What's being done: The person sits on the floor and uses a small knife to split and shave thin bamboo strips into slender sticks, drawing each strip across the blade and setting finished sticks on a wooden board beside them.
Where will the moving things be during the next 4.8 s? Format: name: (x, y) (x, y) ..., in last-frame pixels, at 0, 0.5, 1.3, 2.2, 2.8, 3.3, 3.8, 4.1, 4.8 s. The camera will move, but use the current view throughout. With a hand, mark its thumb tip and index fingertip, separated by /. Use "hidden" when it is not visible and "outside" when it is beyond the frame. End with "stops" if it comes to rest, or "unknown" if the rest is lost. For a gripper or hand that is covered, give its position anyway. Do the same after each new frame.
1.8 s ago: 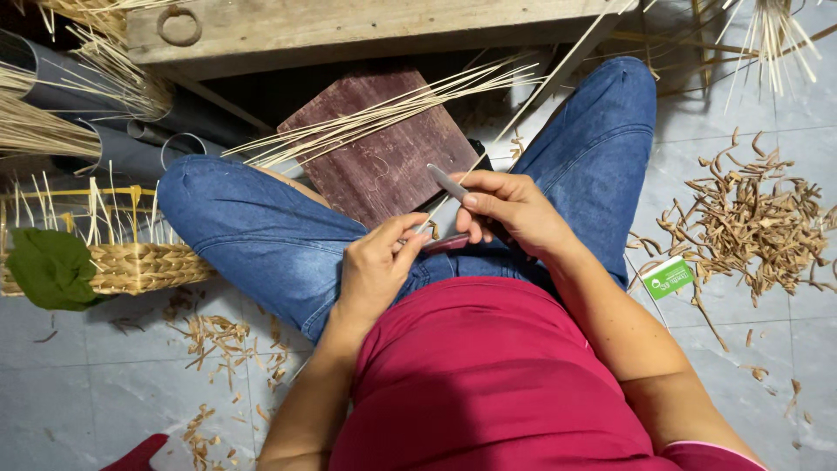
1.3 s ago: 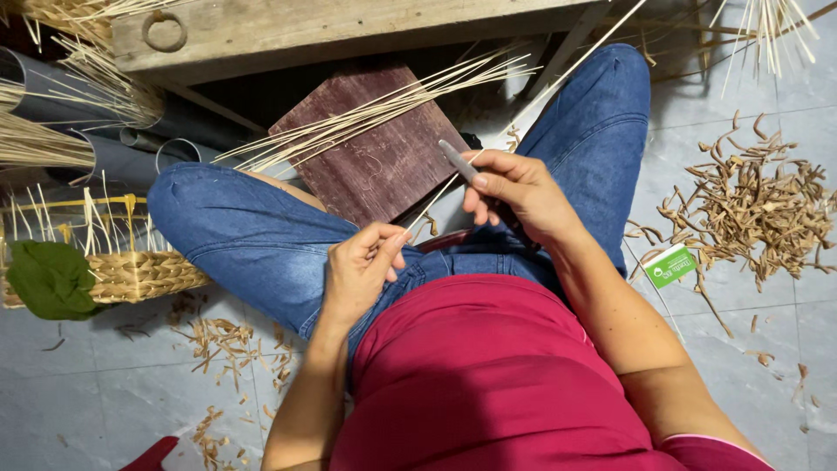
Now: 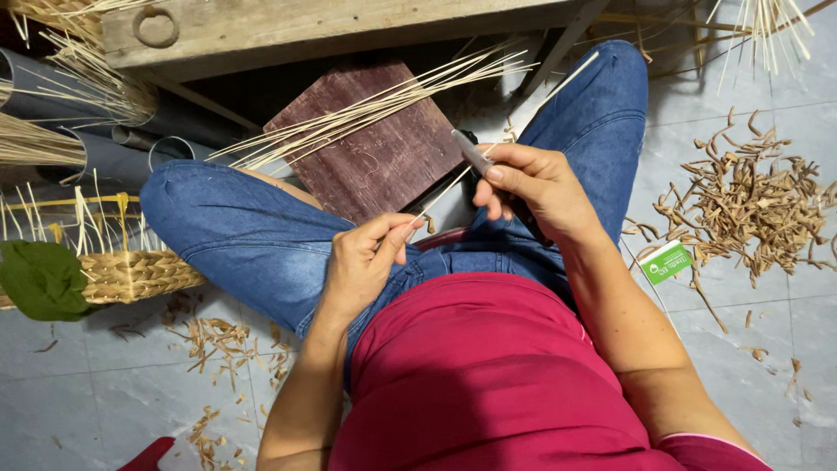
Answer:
small knife with dark handle: (500, 186) (543, 160) (479, 193) (547, 180) (522, 169) (608, 129) (483, 189) (531, 163) (460, 207)
thin bamboo strip: (426, 209) (405, 230) (414, 217) (391, 221) (396, 232) (356, 242) (406, 220) (391, 236) (422, 206)
left hand: (408, 227)/(417, 219) (391, 238)/(399, 232) (403, 226)/(411, 222) (382, 232)/(391, 230) (387, 239)/(395, 237) (361, 240)/(370, 238) (399, 225)/(407, 223) (392, 235)/(399, 233) (409, 220)/(418, 217)
right hand: (496, 169)/(476, 154) (542, 137)/(525, 127) (479, 181)/(459, 162) (541, 150)/(531, 111) (517, 150)/(499, 135) (599, 103)/(591, 76) (474, 179)/(455, 166) (526, 145)/(511, 134) (458, 197)/(435, 183)

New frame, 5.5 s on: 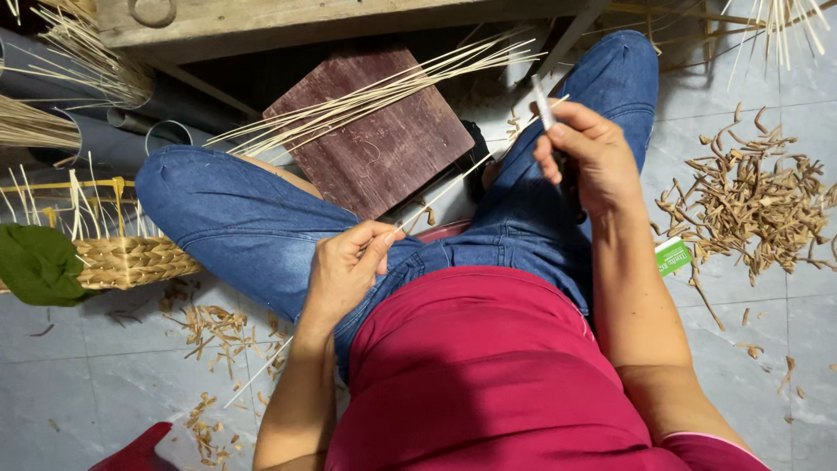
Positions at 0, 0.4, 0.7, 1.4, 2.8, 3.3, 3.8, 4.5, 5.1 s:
small knife with dark handle: (558, 148) (536, 187) (470, 198) (549, 151) (566, 149) (605, 124) (585, 126) (517, 189) (508, 203)
thin bamboo strip: (392, 233) (391, 212) (420, 201) (398, 226) (386, 234) (361, 113) (381, 68) hidden hidden
left hand: (391, 235)/(399, 233) (386, 219)/(397, 218) (409, 214)/(417, 211) (394, 227)/(403, 227) (393, 227)/(402, 229) (332, 131)/(337, 118) (391, 55)/(396, 55) (488, 143)/(481, 141) outside
right hand: (556, 125)/(543, 109) (525, 156)/(508, 125) (461, 189)/(437, 172) (550, 130)/(537, 111) (566, 123)/(553, 105) (611, 91)/(600, 72) (585, 97)/(569, 84) (496, 171)/(481, 157) (490, 191)/(477, 188)

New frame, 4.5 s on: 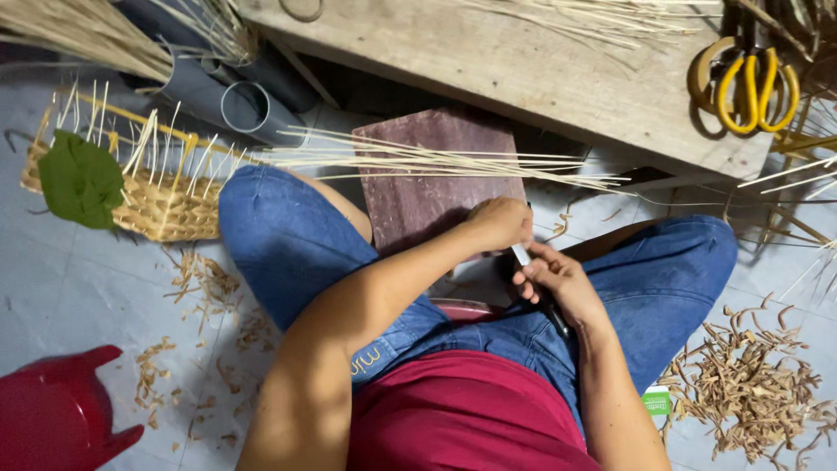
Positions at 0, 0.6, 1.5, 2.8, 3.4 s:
small knife with dark handle: (539, 288) (524, 293) (524, 288) (526, 268) (526, 294)
thin bamboo strip: hidden hidden hidden (296, 171) (470, 242)
left hand: (532, 234)/(526, 227) (463, 3)/outside outside (414, 121)/(414, 119) (433, 262)/(441, 255)
right hand: (528, 264)/(519, 242) (513, 275)/(502, 265) (515, 268)/(504, 256) (517, 245)/(506, 233) (524, 280)/(513, 242)

